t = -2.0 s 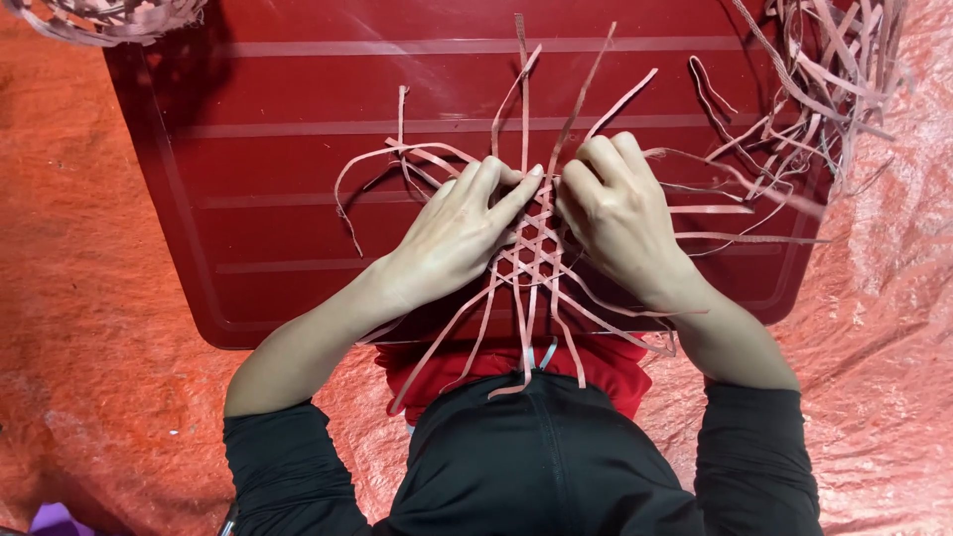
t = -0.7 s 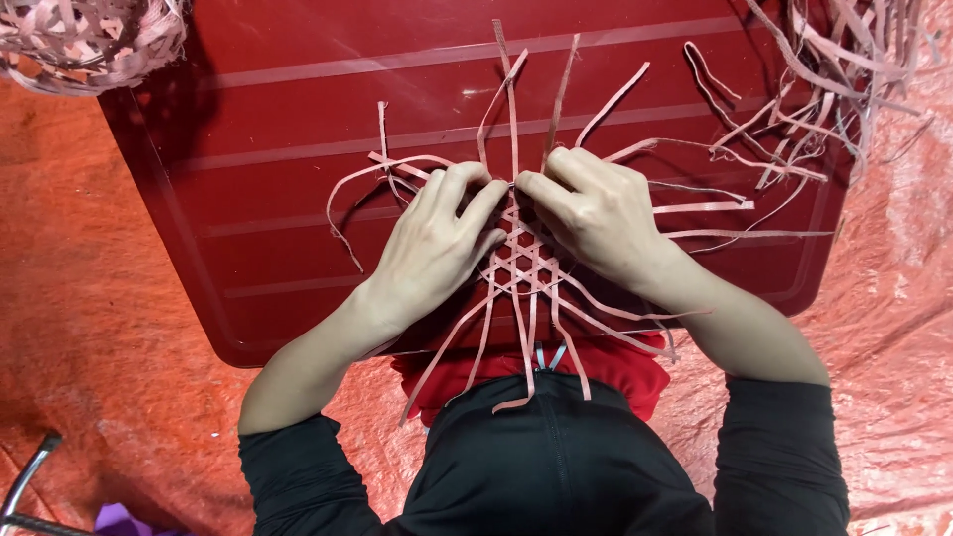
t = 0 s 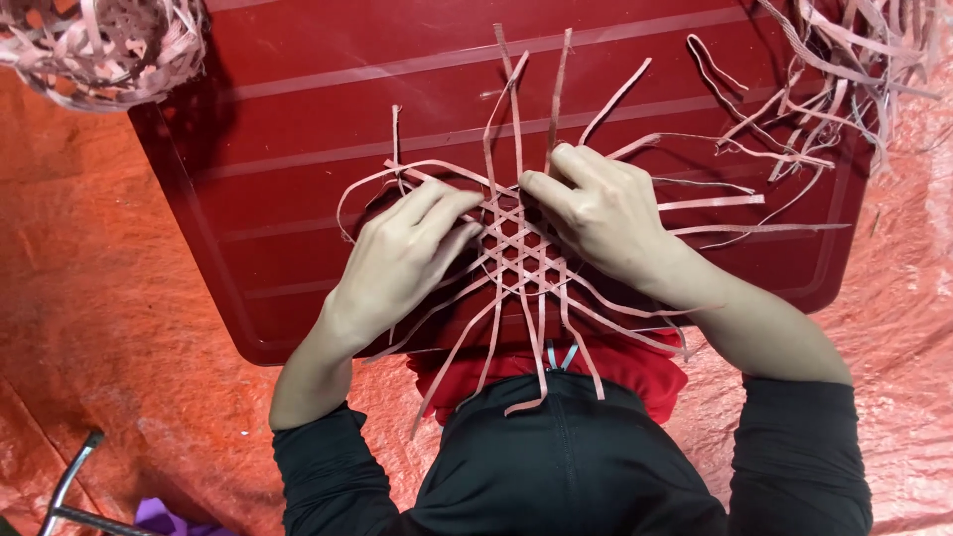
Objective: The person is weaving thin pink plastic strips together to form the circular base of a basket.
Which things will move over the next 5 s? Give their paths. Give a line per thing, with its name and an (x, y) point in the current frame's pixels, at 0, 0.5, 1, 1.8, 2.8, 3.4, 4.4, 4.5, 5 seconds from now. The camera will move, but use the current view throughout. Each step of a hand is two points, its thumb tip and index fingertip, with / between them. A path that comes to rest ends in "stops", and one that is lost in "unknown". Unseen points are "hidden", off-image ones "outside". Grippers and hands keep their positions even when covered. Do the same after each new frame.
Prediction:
pink woven basket base: (521, 246) (527, 241) (523, 246) (526, 238) (505, 246) (505, 249) (505, 246) (506, 246) (500, 253)
left hand: (471, 224)/(478, 199) (442, 211)/(454, 183) (485, 201)/(498, 181) (500, 209)/(492, 184) (483, 185)/(501, 170) (481, 184)/(501, 187) (482, 187)/(504, 175) (480, 185)/(505, 173) (489, 191)/(500, 190)
right hand: (539, 182)/(533, 182) (539, 175)/(535, 178) (531, 183)/(524, 183) (531, 175)/(510, 166) (546, 191)/(540, 179) (543, 139)/(510, 118) (578, 248)/(563, 230) (576, 256)/(558, 235) (523, 234)/(505, 185)

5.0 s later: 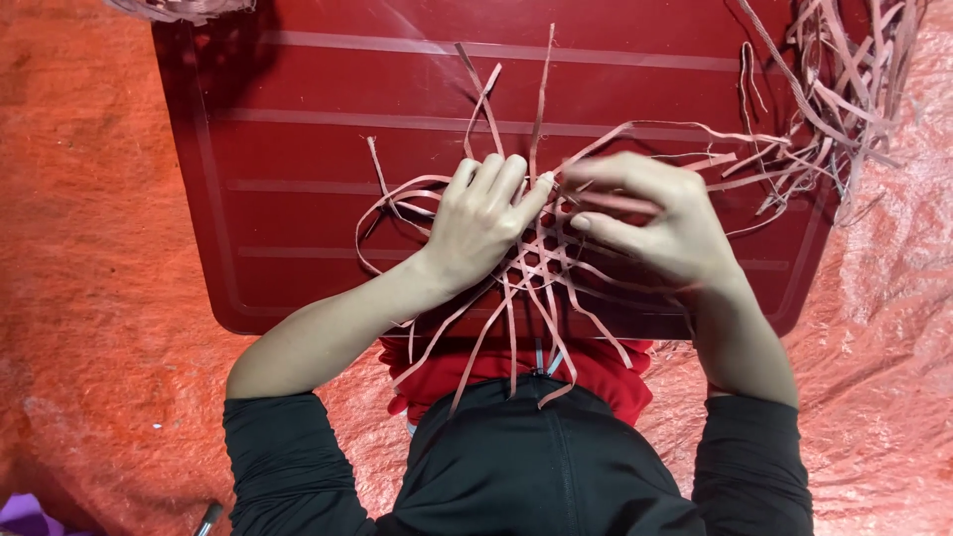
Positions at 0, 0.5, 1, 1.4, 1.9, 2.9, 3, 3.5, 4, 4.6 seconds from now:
pink woven basket base: (536, 238) (531, 241) (528, 242) (523, 241) (518, 240) (498, 220) (490, 201) (509, 191) (534, 192) (541, 198)
left hand: (532, 178)/(539, 181) (545, 193)/(548, 184) (540, 193)/(539, 191) (539, 183)/(526, 188) (532, 183)/(533, 181) (503, 167)/(488, 160) (478, 143)/(467, 130) (477, 162)/(476, 148) (530, 168)/(536, 130) (521, 176)/(534, 133)
right hand: (566, 221)/(559, 171) (554, 178)/(553, 159) (566, 196)/(560, 171) (548, 193)/(548, 182) (558, 172)/(558, 172) (816, 161)/(798, 148) (785, 176)/(801, 168) (555, 229)/(562, 209) (568, 216)/(565, 205) (562, 186)/(591, 96)

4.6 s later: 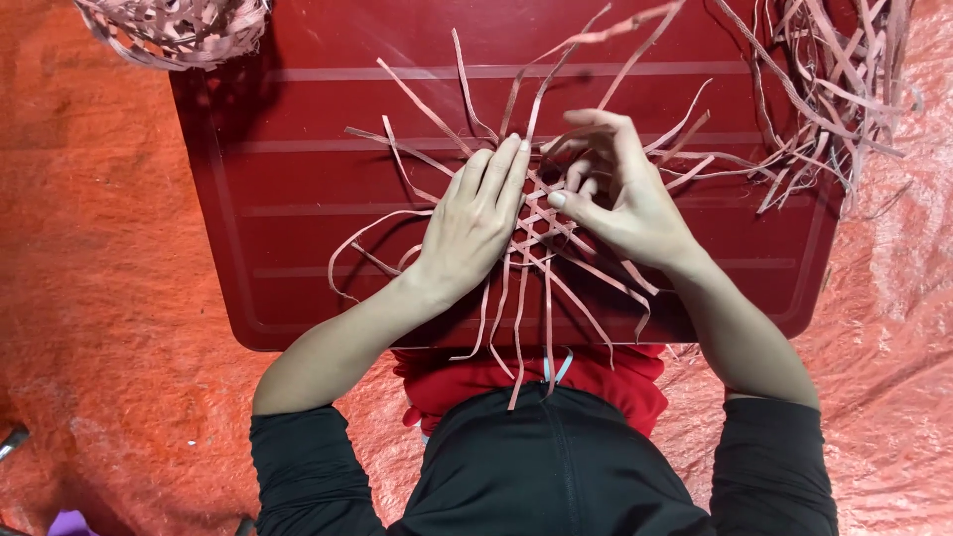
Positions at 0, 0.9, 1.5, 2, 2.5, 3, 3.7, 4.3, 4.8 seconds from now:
pink woven basket base: (533, 210) (532, 231) (519, 237) (504, 243) (521, 242) (521, 217) (527, 196) (532, 205) (529, 209)
left hand: (515, 189)/(524, 148) (523, 207)/(533, 150) (509, 202)/(534, 159) (512, 189)/(521, 177) (499, 213)/(544, 173) (476, 219)/(482, 197) (523, 247)/(504, 139) (531, 253)/(526, 142) (537, 248)/(527, 151)
right hand: (551, 198)/(573, 110) (547, 189)/(545, 165) (540, 189)/(537, 186) (533, 190)/(530, 183) (541, 180)/(546, 176) (563, 180)/(572, 178) (573, 168)/(575, 149) (568, 172)/(559, 164) (565, 172)/(554, 164)

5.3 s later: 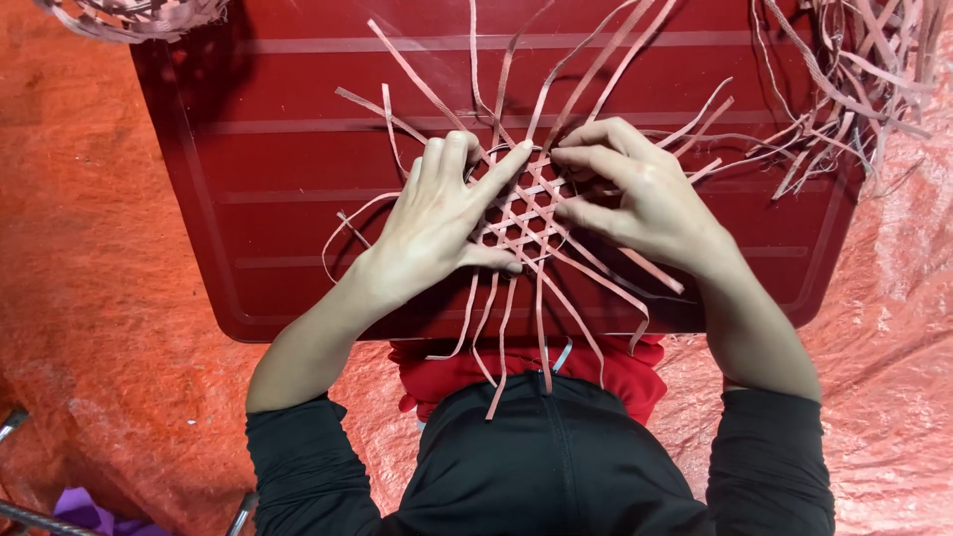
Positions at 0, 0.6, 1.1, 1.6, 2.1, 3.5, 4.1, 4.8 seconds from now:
pink woven basket base: (526, 205) (521, 202) (520, 201) (517, 207) (510, 196) (666, 108) (552, 191) (336, 188)
left hand: (517, 277)/(530, 143) (506, 265)/(526, 143) (503, 262)/(527, 143) (468, 265)/(511, 142) (465, 229)/(486, 139) (467, 157)/(457, 109) (494, 200)/(489, 165) (300, 276)/(254, 300)
right hand: (558, 208)/(557, 159) (545, 249)/(546, 156) (540, 246)/(548, 161) (566, 251)/(548, 164) (577, 218)/(550, 187) (784, 158)/(754, 105) (633, 231)/(624, 217) (804, 28)/(816, 15)

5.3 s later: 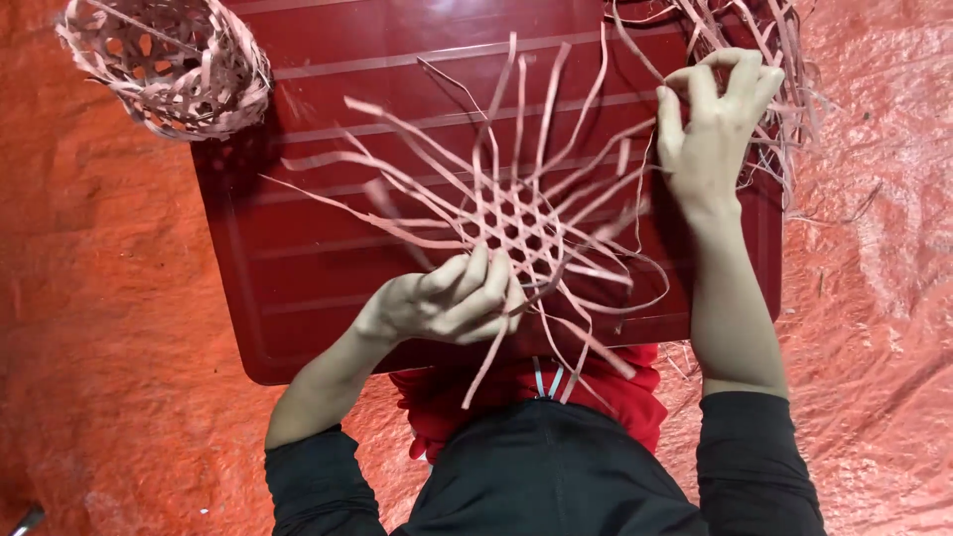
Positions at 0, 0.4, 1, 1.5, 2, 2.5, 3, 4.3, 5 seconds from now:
single pink plastic strip: (655, 74) (612, 106) (518, 146) (509, 188) (527, 245) (501, 237) (497, 242) (476, 272) (495, 236)
left hand: (523, 315)/(508, 287) (510, 337)/(525, 295) (399, 295)/(410, 249) (425, 206)/(437, 197) (476, 307)/(474, 309) (474, 253)/(482, 246) (448, 243)/(448, 237) (435, 306)/(447, 318) (466, 238)/(468, 225)
right hand: (668, 81)/(675, 84) (661, 114)/(638, 101) (610, 132)/(580, 124) (611, 149)/(592, 145) (585, 171)/(570, 176) (527, 226)/(519, 221) (560, 237)/(540, 236) (516, 252)/(507, 257) (541, 230)/(526, 221)

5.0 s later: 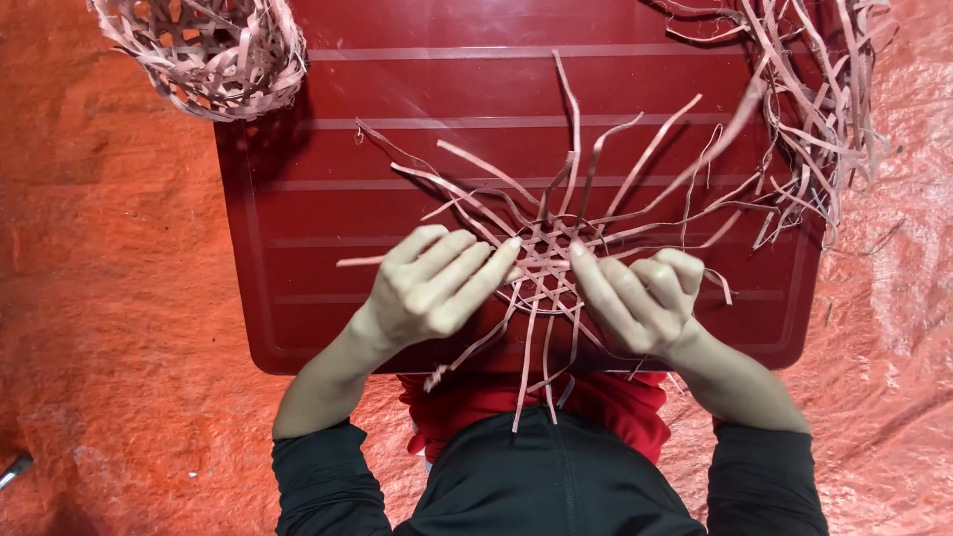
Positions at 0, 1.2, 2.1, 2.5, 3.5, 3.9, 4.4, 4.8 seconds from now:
single pink plastic strip: (542, 264) (530, 254) (531, 242) (538, 243) (579, 307) (573, 241) (555, 218) (548, 251)
left hand: (513, 265)/(515, 250) (486, 245)/(500, 224) (468, 236)/(481, 218) (472, 246)/(492, 229) (495, 322)/(507, 326) (426, 268)/(449, 252) (359, 209)/(367, 182) (341, 250)/(352, 190)
right hand: (591, 262)/(574, 249) (590, 269)/(566, 253) (606, 268)/(582, 249) (610, 261)/(590, 242) (669, 262)/(653, 245) (723, 202)/(715, 196) (755, 222)/(742, 217) (729, 254)/(720, 219)

